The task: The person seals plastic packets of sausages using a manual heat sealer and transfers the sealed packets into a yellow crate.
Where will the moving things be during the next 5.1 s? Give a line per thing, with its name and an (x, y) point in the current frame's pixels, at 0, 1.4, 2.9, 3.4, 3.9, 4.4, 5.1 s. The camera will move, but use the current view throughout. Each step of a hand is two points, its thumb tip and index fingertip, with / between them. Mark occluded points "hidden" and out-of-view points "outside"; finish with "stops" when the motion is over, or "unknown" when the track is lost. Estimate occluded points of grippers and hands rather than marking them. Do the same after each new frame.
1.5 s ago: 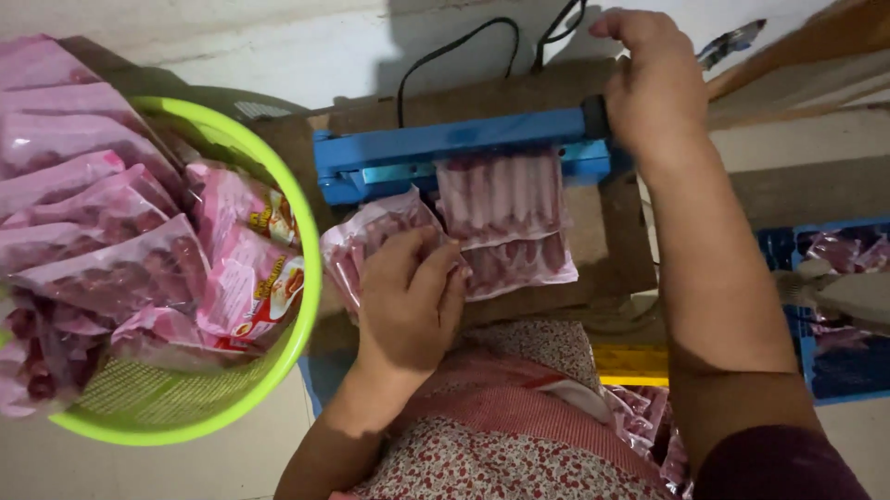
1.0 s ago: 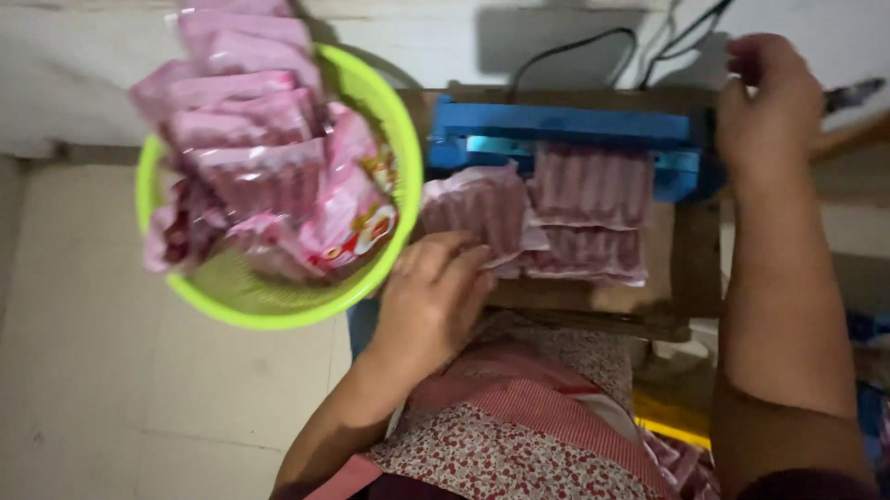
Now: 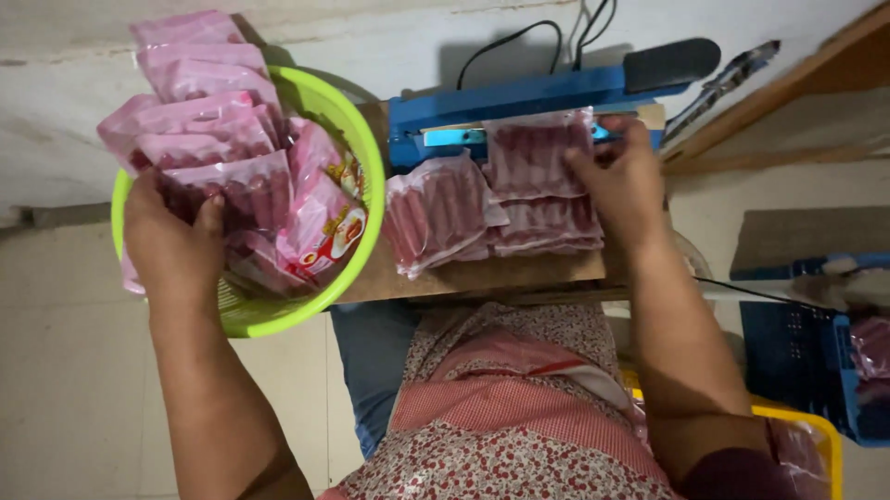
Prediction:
pink sausage packet: (540, 156) (636, 213) stops
pink sausage packet: (232, 194) (233, 178) (551, 210) (537, 157) (549, 150) (534, 145) (548, 159)
left hand: (215, 201)/(157, 170) (190, 191)/(176, 182) (516, 189)/(506, 178) (487, 131)/(479, 128) (528, 169)/(515, 141) (514, 166)/(497, 134) (494, 233)/(482, 213)
right hand: (574, 149)/(604, 125) (663, 200)/(697, 157) (617, 185)/(607, 187) (581, 108)/(585, 114) (600, 108)/(612, 114) (535, 163)/(547, 122) outside

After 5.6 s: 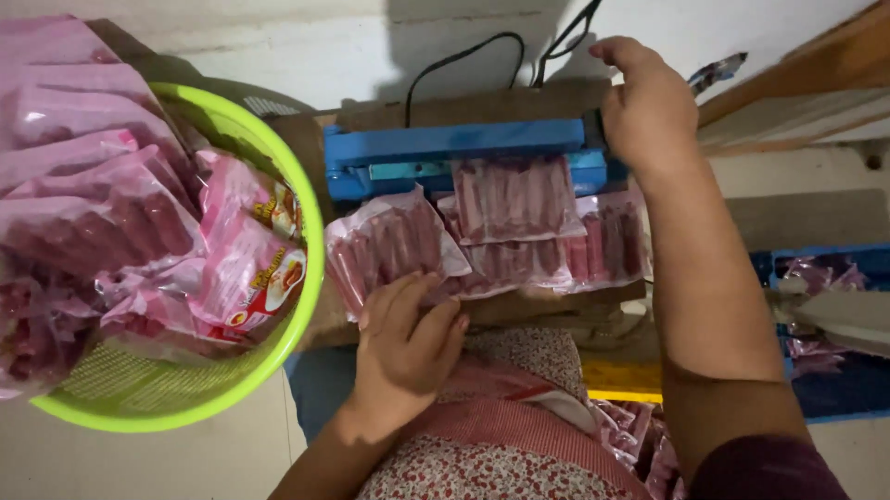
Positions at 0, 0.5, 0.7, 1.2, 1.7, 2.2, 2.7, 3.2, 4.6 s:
blue heat sealer arm with black handle: (494, 137) (500, 120) (504, 120) (519, 122) (527, 113) stops
pink sausage packet: (516, 199) (516, 199) (516, 199) (516, 199) (512, 184) (605, 213) (620, 250) (623, 239) (623, 239)
pink sausage packet: (31, 333) (31, 333) (31, 333) (25, 317) (43, 293) outside (341, 356) (554, 310) (503, 203)
left hand: (460, 313)/(451, 301) (370, 367)/(367, 357) (229, 381)/(200, 371) (74, 329)/outside (23, 318)/(18, 349) outside/(2, 377) (310, 381)/(312, 361) (547, 313)/(551, 276) (472, 186)/(447, 171)
right hand: (625, 96)/(599, 46) (640, 80)/(618, 40) (647, 67)/(647, 53) (652, 93)/(697, 65) (554, 167)/(579, 153) (629, 207)/(676, 162) (636, 248)/(683, 206) (554, 322)/(561, 278) (558, 151)/(547, 160)

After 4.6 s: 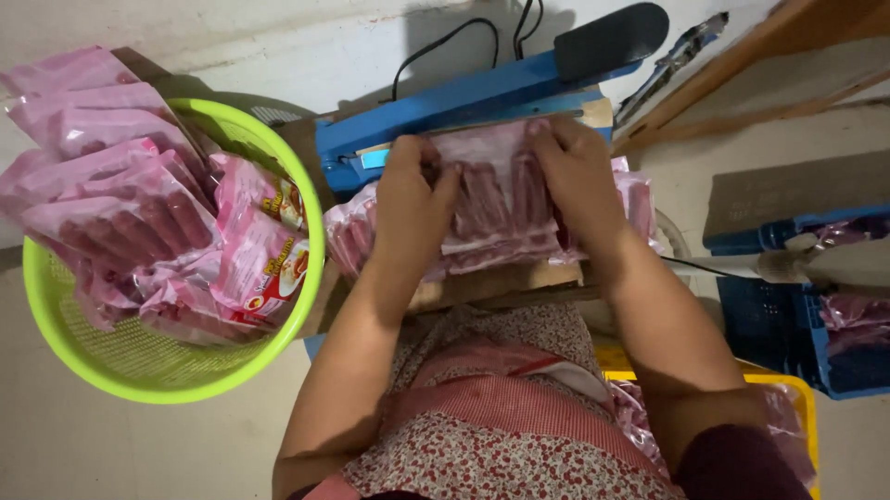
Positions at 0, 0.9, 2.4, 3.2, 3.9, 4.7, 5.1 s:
blue heat sealer arm with black handle: (498, 85) (498, 85) (482, 89) (480, 119) (498, 99) (494, 85) (494, 85)
pink sausage packet: (489, 183) (487, 167) (485, 168) (485, 168) (485, 168) (495, 164) (548, 164)
pink sausage packet: (122, 222) (122, 222) (122, 222) (122, 222) (122, 222) (150, 222) (149, 237)
left hand: (456, 169)/(432, 157) (432, 172)/(429, 169) (410, 272)/(404, 253) (385, 275)/(383, 261) (111, 289)/(77, 261) (150, 251)/(123, 265) (156, 272)/(120, 283)
right hand: (533, 127)/(527, 139) (465, 221)/(471, 160) outside (594, 47)/(567, 19) (617, 40)/(629, 23) (523, 150)/(548, 148) (574, 162)/(599, 124)

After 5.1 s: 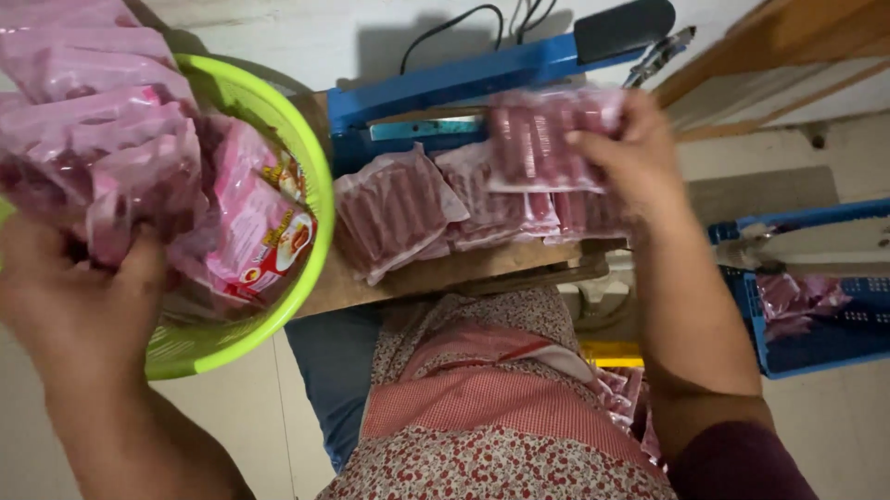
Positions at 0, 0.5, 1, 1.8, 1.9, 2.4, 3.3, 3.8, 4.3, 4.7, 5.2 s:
blue heat sealer arm with black handle: (503, 67) (503, 67) (503, 67) (503, 67) (503, 67) (503, 67) (503, 67) (501, 63) (478, 105) (481, 95) (494, 84)
pink sausage packet: (553, 140) (591, 190) (603, 191) stops
pink sausage packet: (143, 192) (346, 175) (525, 192) (501, 168) (491, 146) (476, 141) (477, 138) (484, 139) stops
left hand: (142, 235)/(101, 244) (316, 213)/(285, 219) (512, 197)/(487, 171) (447, 141)/(440, 139) (436, 125)/(430, 124) (462, 161)/(455, 147) (450, 178)/(447, 152) (432, 189)/(434, 168) (440, 212)/(433, 191) (428, 248)/(428, 229) (149, 236)/(105, 196)
right hand: (575, 140)/(597, 107) (619, 188)/(649, 159) (575, 174)/(567, 155) (543, 116)/(542, 116) (524, 97)/(525, 100) (493, 139)/(506, 106) (465, 196)/(464, 134) outside (585, 41)/outside (591, 33)/outside (611, 47)/(621, 32)

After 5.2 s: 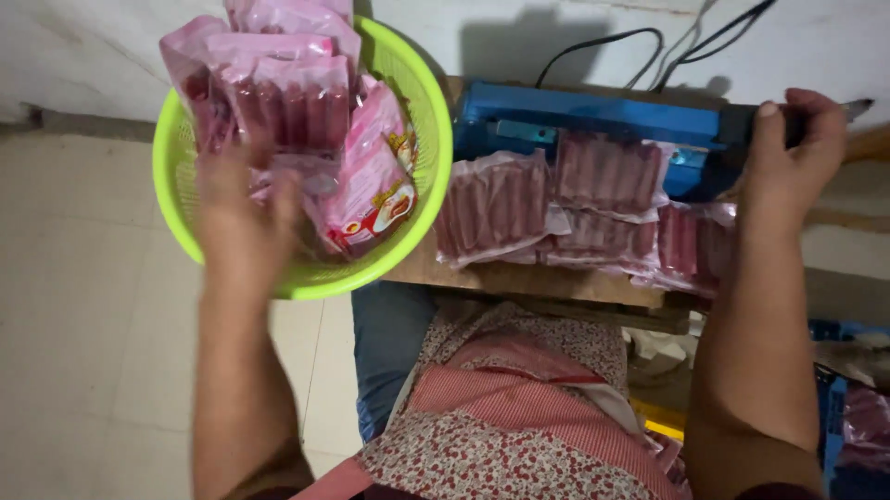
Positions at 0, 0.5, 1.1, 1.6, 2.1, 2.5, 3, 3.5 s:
blue heat sealer arm with black handle: (633, 117) (664, 101) stops
pink sausage packet: (610, 174) (610, 174) (609, 170) (604, 166) (761, 227) (719, 254) (767, 254) (767, 254)
pink sausage packet: (288, 106) (287, 102) (286, 104) (298, 113) (295, 121) (533, 184) (635, 244) (618, 228)
left hand: (288, 178)/(268, 135) (262, 128)/(219, 85) (269, 131)/(229, 94) (278, 144)/(248, 135) (290, 147)/(258, 125) (508, 221)/(477, 205) (609, 231)/(602, 208) (577, 182)/(572, 184)
right hand: (774, 108)/(791, 95) (758, 140)/(836, 109) (647, 160)/(662, 172) (623, 168)/(663, 162) (782, 244)/(839, 211) (746, 253)/(799, 219) (686, 232)/(697, 265) (685, 198)/(672, 202)

